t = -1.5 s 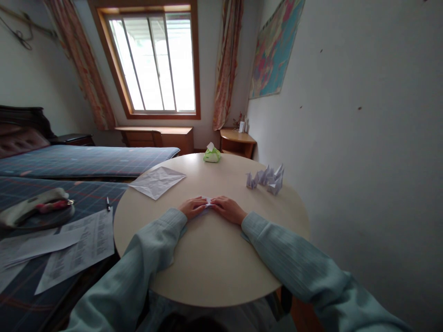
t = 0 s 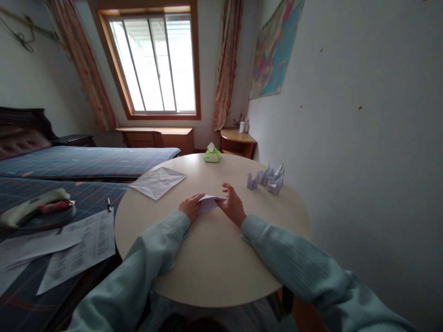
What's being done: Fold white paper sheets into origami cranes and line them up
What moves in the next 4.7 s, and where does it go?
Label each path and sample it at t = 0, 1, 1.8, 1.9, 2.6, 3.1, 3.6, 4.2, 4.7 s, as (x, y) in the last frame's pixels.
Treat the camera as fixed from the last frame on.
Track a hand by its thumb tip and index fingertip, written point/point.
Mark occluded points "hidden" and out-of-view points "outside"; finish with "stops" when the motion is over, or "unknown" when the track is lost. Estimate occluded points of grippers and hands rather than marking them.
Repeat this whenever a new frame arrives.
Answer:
left hand: (199, 203)/(206, 195) (206, 196)/(209, 198) (206, 194)/(208, 192) (206, 194)/(208, 192) (206, 194)/(207, 193) (206, 201)/(209, 194) stops
right hand: (216, 199)/(223, 183) (218, 203)/(215, 196) (218, 194)/(215, 188) (218, 194)/(214, 189) (217, 197)/(213, 192) (218, 197)/(214, 193) (217, 200)/(212, 197) stops

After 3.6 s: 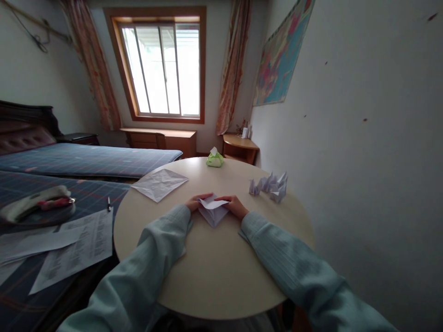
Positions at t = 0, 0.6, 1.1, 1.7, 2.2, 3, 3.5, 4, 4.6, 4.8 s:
left hand: (209, 206)/(213, 196) (207, 206)/(213, 195) (208, 206)/(213, 196) (210, 202)/(212, 195) (208, 203)/(211, 199) (205, 206)/(211, 198) (203, 201)/(207, 199) (208, 207)/(212, 200) (211, 218)/(211, 200) (211, 218)/(211, 200)

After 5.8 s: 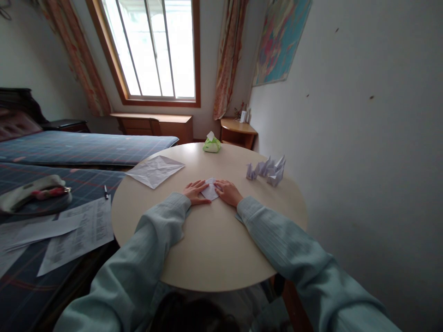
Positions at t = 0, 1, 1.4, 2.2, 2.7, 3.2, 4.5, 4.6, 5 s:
partly folded white origami paper: (210, 190) (210, 191) (211, 192) (208, 192) (208, 190) (209, 183) (202, 179) (202, 179) (206, 185)
left hand: (210, 202)/(209, 185) (211, 187)/(207, 190) (212, 190)/(210, 187) (203, 188)/(207, 187) (201, 184)/(203, 181) (212, 196)/(216, 190) (205, 187)/(203, 173) (205, 187)/(203, 174) (204, 190)/(208, 182)

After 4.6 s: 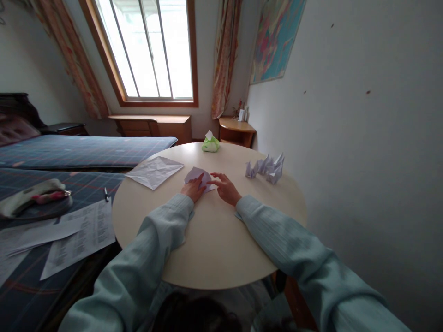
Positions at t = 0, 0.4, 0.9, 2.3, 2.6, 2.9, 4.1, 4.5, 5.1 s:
partly folded white origami paper: (201, 179) (206, 185) (208, 185) (210, 184) (210, 183) (210, 184) (213, 187) (210, 184) (210, 184)
left hand: (205, 187)/(202, 174) (204, 190)/(208, 182) (203, 191)/(208, 189) (211, 199)/(213, 194) (211, 201)/(214, 189) (211, 201)/(216, 191) (211, 194)/(212, 189) (214, 198)/(216, 184) (215, 200)/(218, 192)
right hand: (221, 187)/(207, 184) (219, 187)/(212, 184) (219, 191)/(214, 191) (217, 184)/(216, 183) stops

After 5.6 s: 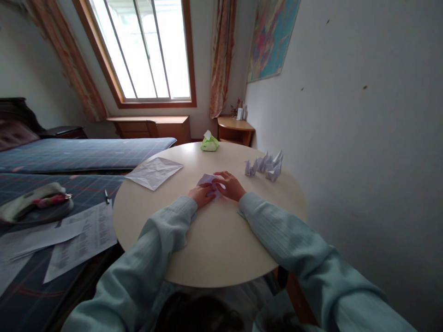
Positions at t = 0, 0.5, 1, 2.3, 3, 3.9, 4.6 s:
partly folded white origami paper: (209, 183) (214, 185) (219, 191) (216, 191) (212, 197) (210, 202) (209, 202)
left hand: (215, 196)/(217, 190) (214, 196)/(217, 190) (218, 199)/(221, 194) (211, 188)/(213, 186) (213, 182)/(211, 183) (213, 180)/(211, 183) (212, 179)/(209, 179)
right hand: (218, 184)/(213, 183) (219, 182)/(218, 175) (221, 180)/(221, 182) (216, 188)/(216, 179) (212, 196)/(210, 186) (211, 198)/(209, 188) (210, 194)/(209, 194)

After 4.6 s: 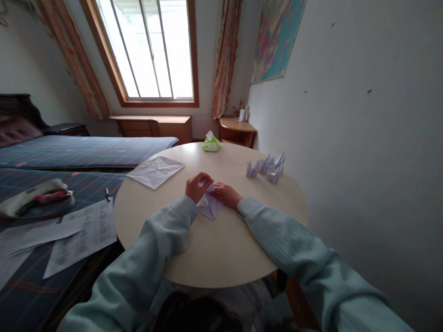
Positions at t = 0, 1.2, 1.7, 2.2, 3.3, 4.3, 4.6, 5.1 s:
partly folded white origami paper: (209, 203) (209, 197) (209, 198) (211, 194) (213, 188) (215, 195) (215, 192) (213, 189)
left hand: (213, 180)/(210, 180) (208, 177)/(205, 177) (207, 176)/(203, 174) (209, 178)/(206, 170) (205, 189)/(202, 186) (206, 191)/(202, 193) stops
right hand: (210, 194)/(209, 194) (214, 186)/(214, 185) (213, 187)/(213, 188) (218, 186)/(216, 186) (222, 180)/(220, 183) (214, 188)/(217, 187) (216, 185)/(219, 185) (216, 188)/(220, 185)

